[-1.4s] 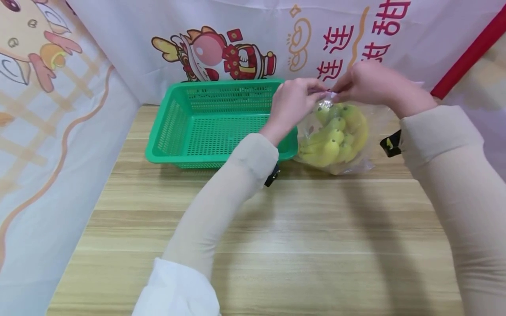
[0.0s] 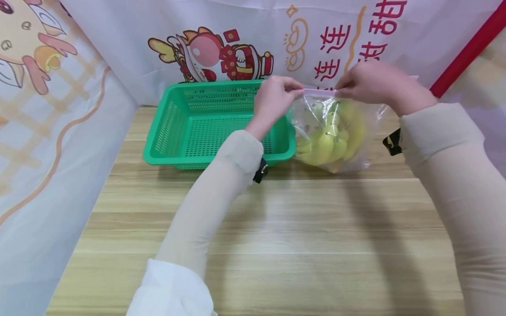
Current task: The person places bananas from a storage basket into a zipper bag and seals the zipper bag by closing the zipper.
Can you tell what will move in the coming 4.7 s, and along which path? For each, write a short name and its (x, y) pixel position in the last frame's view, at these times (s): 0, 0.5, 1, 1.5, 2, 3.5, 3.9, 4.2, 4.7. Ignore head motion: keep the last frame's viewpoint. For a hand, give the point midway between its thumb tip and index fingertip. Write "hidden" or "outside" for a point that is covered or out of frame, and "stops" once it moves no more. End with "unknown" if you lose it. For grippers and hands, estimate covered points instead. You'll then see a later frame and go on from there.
left hand: (301, 91) (303, 93) (300, 94) (297, 93) (297, 93) (293, 97) stops
right hand: (332, 95) (333, 95) (345, 93) (348, 90) (347, 93) (369, 93) (365, 94) (369, 92) (386, 89)

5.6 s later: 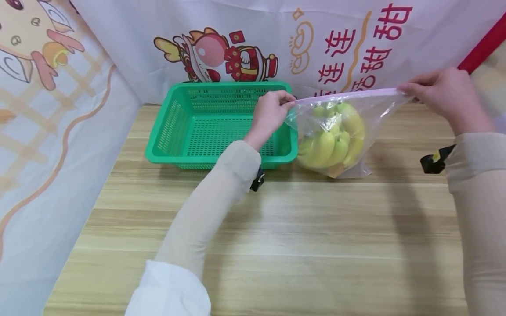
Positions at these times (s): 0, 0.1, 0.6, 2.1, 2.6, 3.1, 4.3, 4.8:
clear zipper bag: (342, 129) (342, 129) (345, 128) (346, 121) (347, 121) (343, 120) (339, 119) (339, 118)
bunch of yellow bananas: (333, 139) (333, 139) (335, 137) (342, 128) (341, 128) (339, 127) (337, 126) (335, 125)
left hand: (292, 101) (292, 102) (301, 100) (323, 136) (326, 134) (321, 130) (316, 134) (317, 132)
right hand: (397, 88) (397, 89) (399, 89) (381, 116) (370, 120) (363, 123) (358, 122) (358, 124)

